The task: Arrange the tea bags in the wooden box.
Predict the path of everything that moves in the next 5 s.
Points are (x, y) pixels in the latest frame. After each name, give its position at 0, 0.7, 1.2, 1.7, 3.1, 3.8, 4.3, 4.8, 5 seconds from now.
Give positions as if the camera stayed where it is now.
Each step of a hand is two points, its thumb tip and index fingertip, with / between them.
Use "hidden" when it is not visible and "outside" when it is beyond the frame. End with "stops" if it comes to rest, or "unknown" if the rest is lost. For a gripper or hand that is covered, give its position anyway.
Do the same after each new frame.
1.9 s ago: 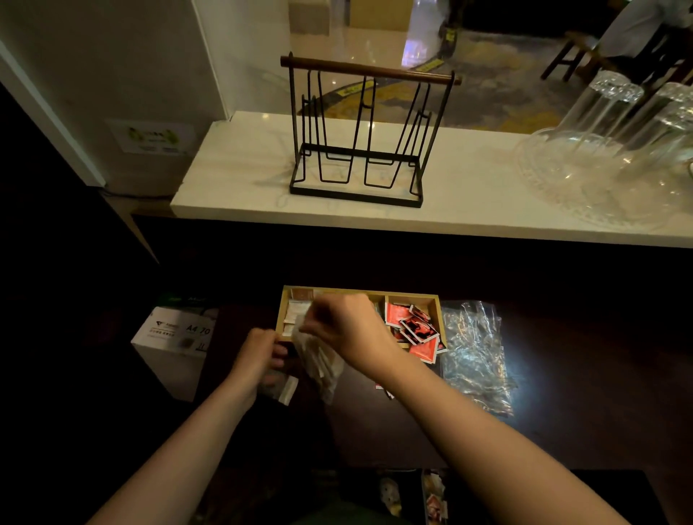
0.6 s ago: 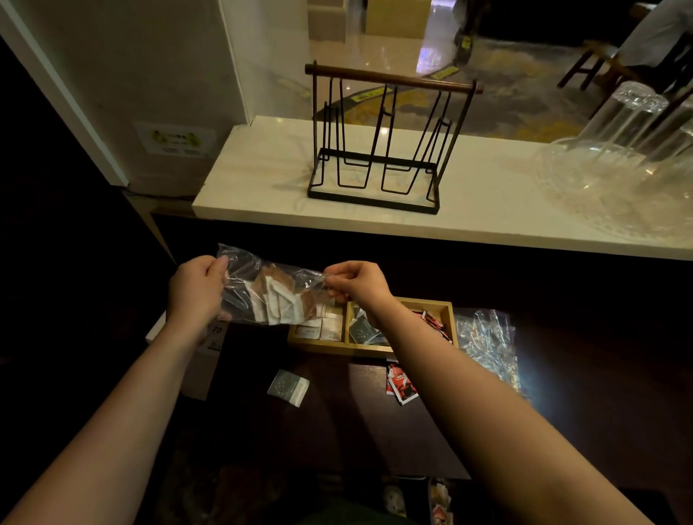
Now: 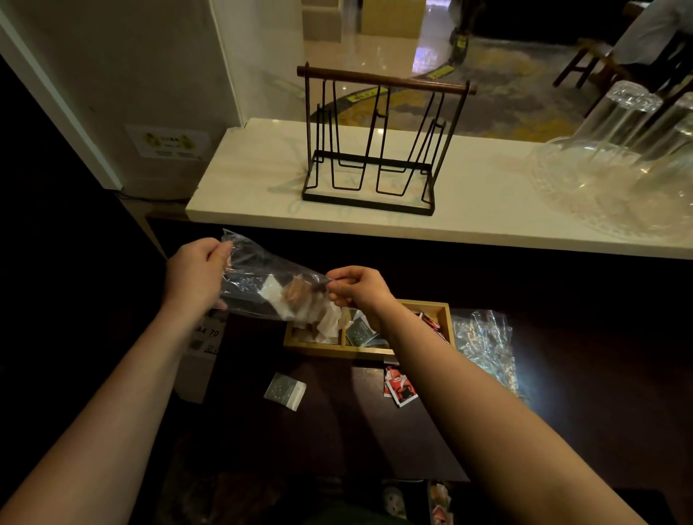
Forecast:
clear plastic zip bag: (273, 284) (280, 282) (300, 286) (354, 324) (494, 360) stops
bunch of brown and white tea bags: (302, 303) (321, 319) (322, 321) (322, 321) (322, 321) (322, 321) (321, 313) stops
small bunch of red tea packets: (400, 386) (400, 386) (400, 386) (400, 386) (400, 386) (400, 386) (401, 383) (396, 374) (396, 372)
left hand: (228, 241)/(223, 269) (233, 233)/(228, 262) (246, 240)/(254, 251) (301, 278)/(302, 286) (289, 386)/(300, 370) (374, 318)/(392, 300) (369, 343)/(363, 312) (349, 346)/(347, 319) (329, 350)/(340, 325)
right hand: (333, 288)/(329, 279) (336, 288)/(332, 278) (351, 285)/(344, 289) (411, 317)/(417, 323) (531, 389)/(533, 382) (468, 383)/(462, 371) (414, 381)/(428, 377) (383, 380)/(420, 378) (384, 376)/(412, 379)

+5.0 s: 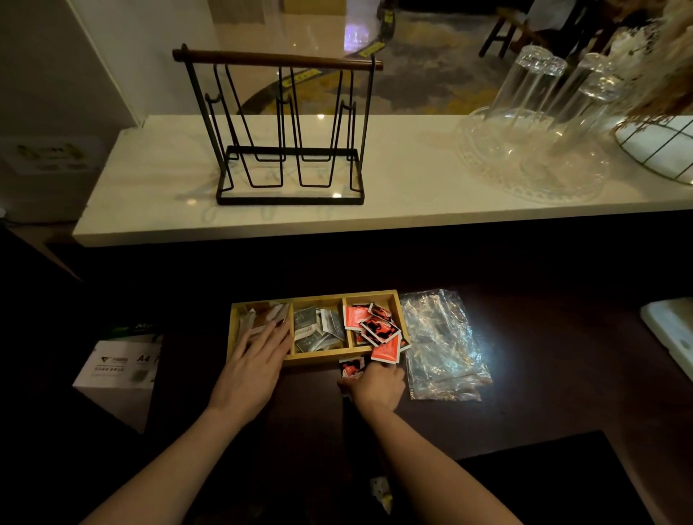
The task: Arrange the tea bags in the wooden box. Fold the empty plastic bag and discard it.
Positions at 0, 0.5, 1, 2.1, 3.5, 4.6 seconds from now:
clear plastic zip bag: (444, 344) (444, 344) (444, 344) (444, 344) (439, 344) (456, 332)
small bunch of red tea packets: (353, 369) (393, 380) (384, 333) (386, 330) (391, 319) (391, 319)
left hand: (276, 363)/(286, 333) (248, 366)/(280, 324) (297, 347)/(300, 322) (373, 350)/(386, 323) (365, 365)/(380, 335) (441, 330)/(413, 311)
right hand: (340, 376)/(370, 373) (383, 368)/(389, 374) (377, 336)/(385, 329) (386, 351)/(393, 336) (466, 335)/(483, 331) (466, 327)/(467, 320)

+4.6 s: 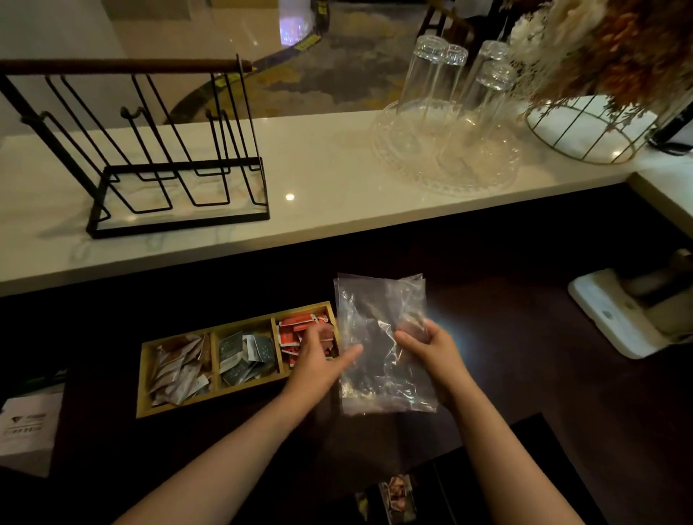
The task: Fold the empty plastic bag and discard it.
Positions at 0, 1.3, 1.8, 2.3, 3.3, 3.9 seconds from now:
clear plastic zip bag: (382, 344) (262, 367) (255, 357) (258, 365) (276, 371) (312, 337)
crinkled empty clear plastic bags: (382, 346) (264, 368) (257, 361) (261, 371) (276, 371) (312, 337)
left hand: (364, 346)/(339, 327) (246, 369)/(247, 355) (225, 356)/(233, 330) (228, 358)/(239, 349) (261, 403)/(264, 385) (308, 381)/(311, 357)
right hand: (393, 337)/(395, 328) (291, 304)/(285, 302) (271, 347)/(272, 339) (287, 349)/(275, 345) (324, 341)/(307, 356) (301, 372)/(299, 375)

